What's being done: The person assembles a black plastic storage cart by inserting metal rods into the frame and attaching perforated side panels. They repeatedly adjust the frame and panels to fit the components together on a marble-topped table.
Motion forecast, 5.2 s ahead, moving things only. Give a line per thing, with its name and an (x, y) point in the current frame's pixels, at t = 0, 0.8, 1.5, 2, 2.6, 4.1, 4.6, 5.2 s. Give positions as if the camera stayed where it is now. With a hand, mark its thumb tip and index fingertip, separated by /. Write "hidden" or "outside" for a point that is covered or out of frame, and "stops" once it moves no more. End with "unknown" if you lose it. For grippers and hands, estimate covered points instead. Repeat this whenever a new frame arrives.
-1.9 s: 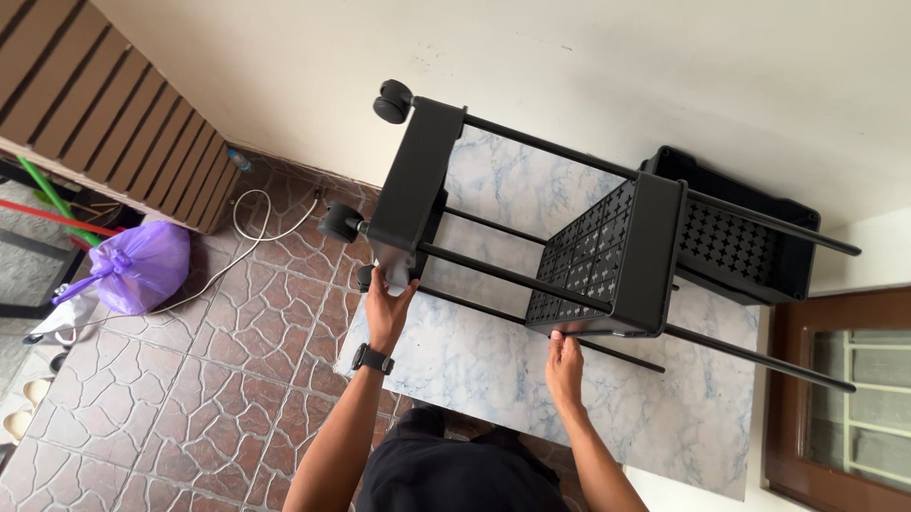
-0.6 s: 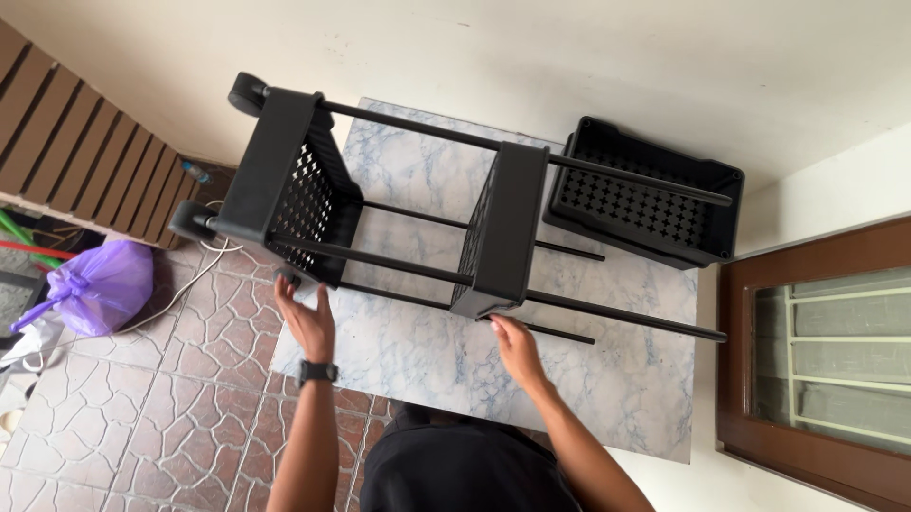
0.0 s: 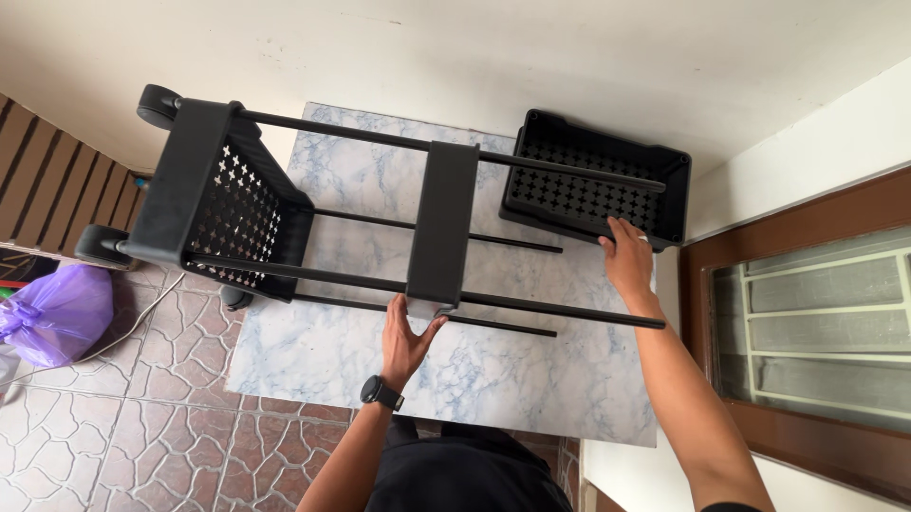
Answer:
black perforated basket: (598, 178) (649, 179) (720, 263) (664, 274) (649, 281) (643, 274) (645, 280) (682, 294)
left hand: (444, 319)/(407, 291) (423, 289)/(414, 277) (478, 241)/(466, 208) (470, 242)/(460, 211) (471, 243)/(459, 211) unknown
right hand: (601, 238)/(610, 218) (649, 201)/(649, 193) (721, 333)/(708, 331) (666, 355)/(651, 333) (640, 369)/(624, 355) (713, 294)/(719, 276) (707, 304)/(708, 283) (711, 307)/(712, 285)

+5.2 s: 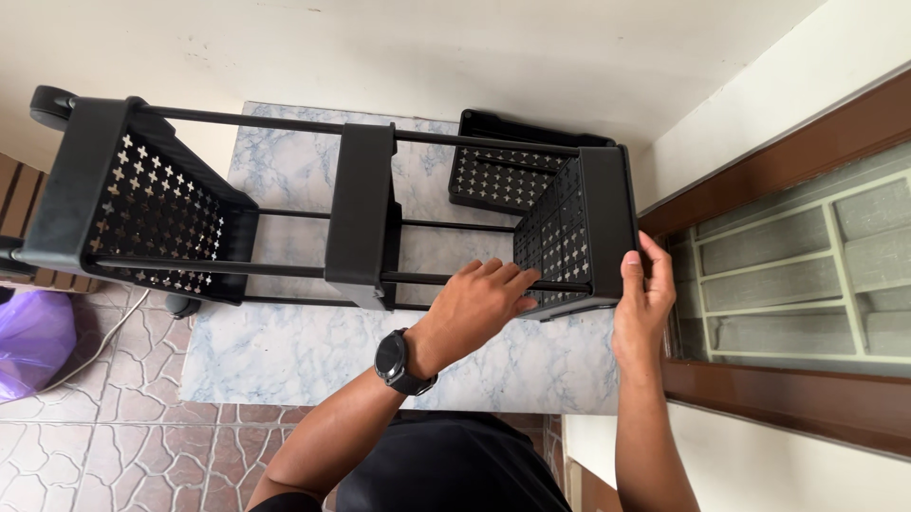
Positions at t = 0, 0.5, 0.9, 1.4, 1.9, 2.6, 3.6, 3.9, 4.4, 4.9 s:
black wheeled cart frame: (364, 213) (368, 216) (371, 212) (371, 206) (368, 201) (364, 207) (402, 213) (399, 219) (374, 268) (374, 271)
black perforated basket: (579, 232) (578, 233) (579, 229) (583, 224) (576, 220) (574, 221) (591, 226) (593, 231) (546, 270) (542, 289)
left hand: (534, 307)/(534, 275) (541, 290)/(535, 279) (546, 287)/(537, 280) (524, 196)/(520, 155) (523, 133)/(495, 145) (527, 134)/(503, 133) (216, 288)/(182, 283) (189, 283)/(155, 276) (177, 272)/(147, 266) (189, 254)/(154, 248)
right hand: (633, 253)/(634, 234) (625, 252)/(628, 228) (621, 252)/(629, 226) (650, 189)/(646, 166) (609, 139)/(606, 130) (613, 132)/(609, 121) (541, 309)/(546, 307) (562, 322)/(567, 310) (570, 325)/(572, 316) (564, 338)/(572, 327)

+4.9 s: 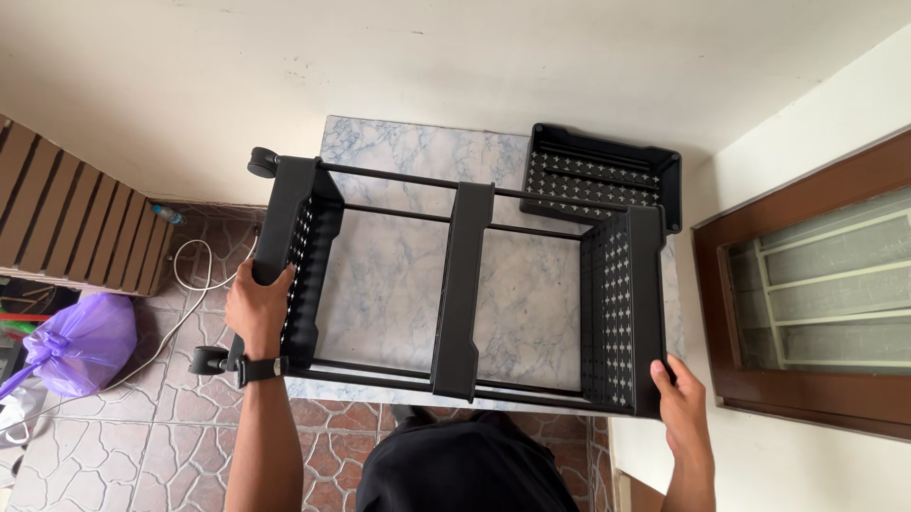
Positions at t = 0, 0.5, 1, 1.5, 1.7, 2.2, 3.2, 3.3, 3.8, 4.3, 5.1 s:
black wheeled cart frame: (463, 289) (465, 278) (454, 276) (468, 278) (466, 278) (469, 274) (466, 273) (459, 270) (454, 269) (463, 312) (489, 260)
black perforated basket: (626, 310) (626, 297) (619, 294) (628, 299) (627, 296) (632, 293) (620, 291) (618, 290) (613, 286) (658, 320) (685, 276)
left hand: (292, 270)/(257, 263) (300, 256)/(260, 249) (486, 334)/(490, 317) (612, 401)/(607, 389) (612, 397)/(605, 388) (596, 398)/(567, 386) (581, 390)/(573, 376) (528, 381)/(522, 369) (398, 364)/(389, 357) (402, 348)/(392, 334) (450, 309)/(438, 283)
right hand: (654, 361)/(657, 349) (653, 348)/(656, 337) (649, 347)/(645, 337) (652, 349)/(634, 343) (645, 344)/(633, 351) (650, 342)/(637, 341) (661, 344)/(640, 333) (675, 354)/(641, 342) (602, 389)/(606, 378) (685, 414)/(670, 410) (753, 298)/(740, 276)

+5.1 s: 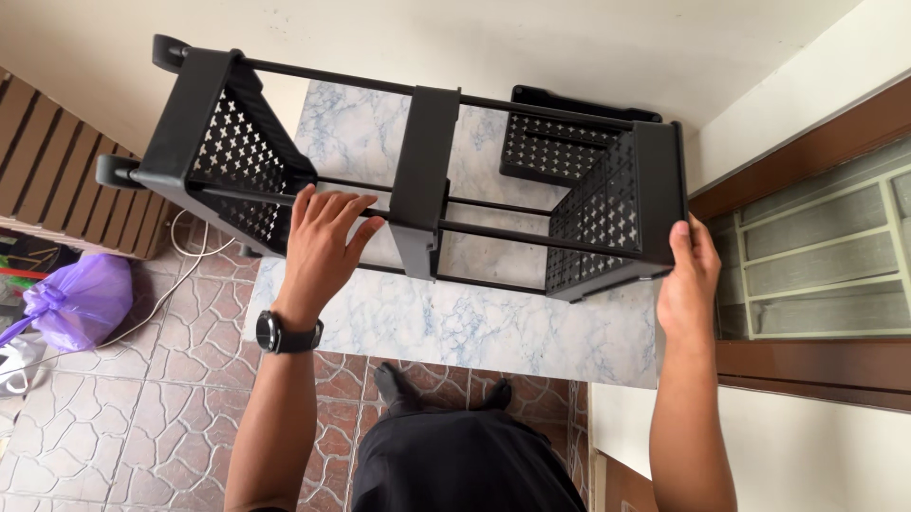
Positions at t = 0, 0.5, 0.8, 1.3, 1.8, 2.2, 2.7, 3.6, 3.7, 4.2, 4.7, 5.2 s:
black wheeled cart frame: (424, 182) (419, 184) (421, 185) (422, 184) (423, 179) (419, 179) (421, 175) (416, 191) (412, 189) (398, 188) (415, 188) (431, 187)
black perforated basket: (622, 209) (622, 211) (622, 215) (623, 214) (618, 215) (614, 212) (619, 210) (606, 219) (603, 216) (596, 216) (602, 219) (619, 213)
left hand: (381, 221)/(371, 198) (533, 259)/(539, 230) (584, 263)/(597, 233) (589, 261)/(572, 252) (555, 240)/(563, 203) (458, 152)/(393, 89) (458, 158)/(399, 96) (238, 131)/(212, 106) (198, 136)/(132, 105) (189, 163)/(145, 111) (187, 141)/(150, 104) (269, 258)/(211, 228)
right hand: (682, 226)/(675, 209) (679, 224)/(679, 200) (681, 227)/(678, 203) (670, 226)/(676, 203) (669, 227)/(682, 195) (666, 140)/(674, 122) (658, 140)/(671, 119) (666, 196)/(665, 173) (663, 205)/(667, 177) (638, 204)/(659, 169) (679, 221)/(660, 202) (564, 301)/(577, 283)

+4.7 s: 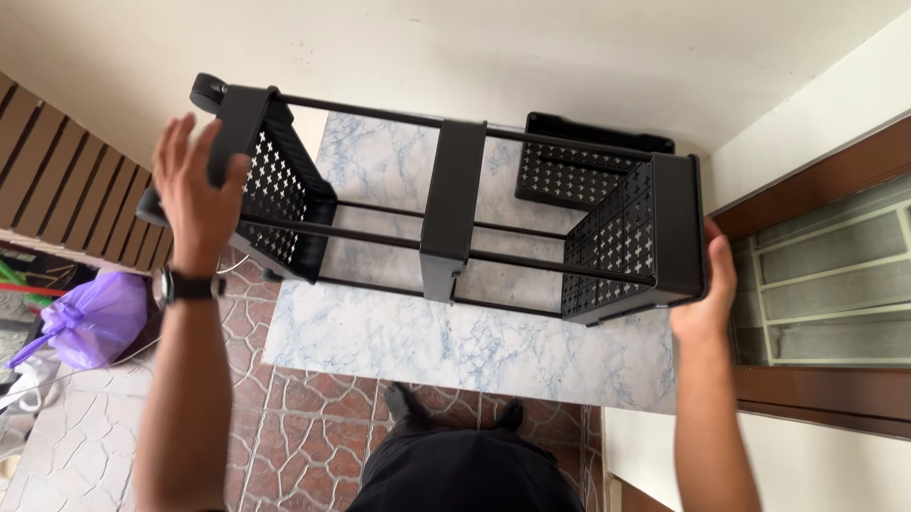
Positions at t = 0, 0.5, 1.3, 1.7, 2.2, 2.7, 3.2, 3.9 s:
black wheeled cart frame: (451, 208) (462, 206) (461, 242) (454, 233) (453, 248) (450, 233) (471, 241) (459, 235)
black perforated basket: (638, 239) (644, 232) (632, 277) (607, 273) (604, 282) (604, 271) (614, 273) (612, 273)
left hand: (238, 162)/(205, 126) (300, 275)/(245, 245) (285, 232)/(253, 208) (303, 202)/(274, 178) (299, 220)/(272, 201) (289, 199)/(262, 175) (169, 263)/(179, 269) (306, 216)/(269, 191)
right hand: (717, 242)/(696, 223) (591, 317)/(602, 300) (627, 312)/(642, 307) (622, 287)/(652, 278) (622, 296)/(648, 284) (620, 286)/(650, 272) (647, 310)/(653, 307) (633, 311)/(646, 304)

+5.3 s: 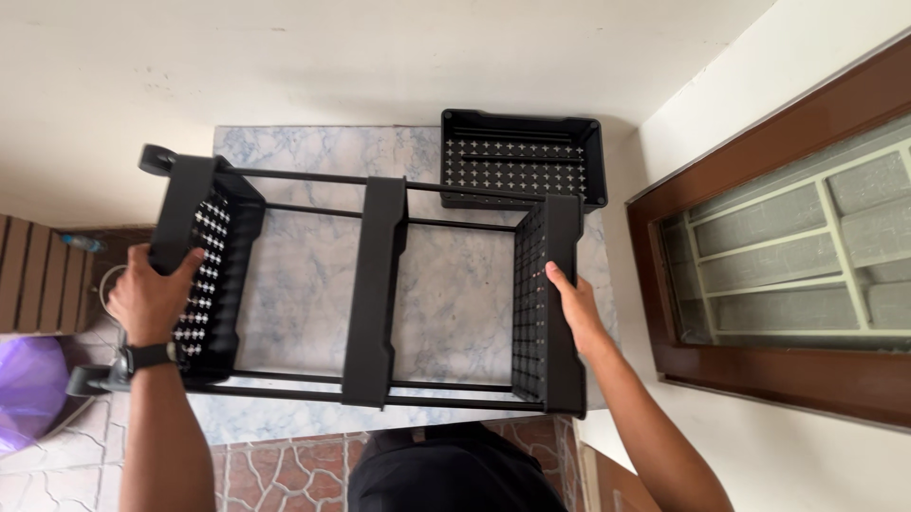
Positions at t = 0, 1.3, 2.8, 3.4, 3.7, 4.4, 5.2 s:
black wheeled cart frame: (376, 290) (363, 275) (347, 251) (328, 238) (330, 243) (362, 272) (371, 265)
black perforated basket: (551, 304) (535, 309) (509, 305) (490, 299) (488, 304) (527, 292) (531, 277)
left hand: (204, 255)/(150, 253) (195, 222)/(154, 211) (335, 268)/(307, 232) (325, 268)/(286, 231) (323, 271)/(285, 237) (362, 304)/(323, 272) (368, 295)/(330, 271)
right hand: (551, 266)/(544, 279) (557, 274)/(543, 285) (536, 268)/(522, 268) (512, 259)/(503, 284) (505, 270)/(494, 275) (542, 257)/(533, 272) (539, 244)/(528, 246)

